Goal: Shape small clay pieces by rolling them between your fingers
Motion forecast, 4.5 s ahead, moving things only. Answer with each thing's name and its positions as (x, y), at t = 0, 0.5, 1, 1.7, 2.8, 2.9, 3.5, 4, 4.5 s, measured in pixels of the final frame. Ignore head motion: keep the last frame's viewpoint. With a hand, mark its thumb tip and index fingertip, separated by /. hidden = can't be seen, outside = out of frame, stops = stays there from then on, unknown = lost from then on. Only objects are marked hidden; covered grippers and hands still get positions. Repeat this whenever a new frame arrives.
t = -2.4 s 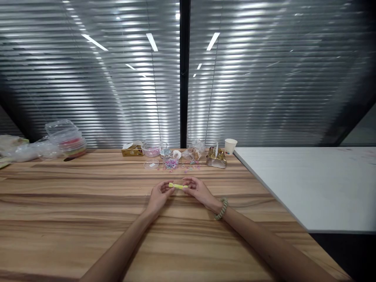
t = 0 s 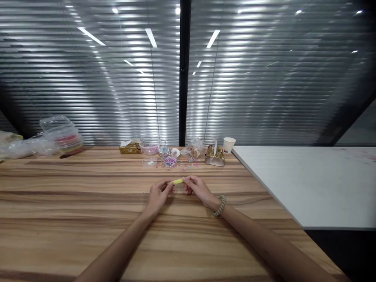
right hand: (185, 178)/(185, 186) (183, 181)/(185, 187) (185, 179)/(186, 188) (183, 180)/(184, 185) (182, 184)/(180, 184) (182, 183)/(180, 186) (182, 183)/(179, 187) (182, 183)/(184, 191) (180, 186)/(184, 194)

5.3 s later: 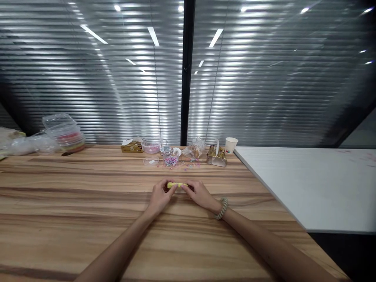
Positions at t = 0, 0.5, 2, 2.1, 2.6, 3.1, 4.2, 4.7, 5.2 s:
left hand: (177, 185)/(176, 184) (177, 187)/(177, 185) (171, 179)/(171, 181) stops

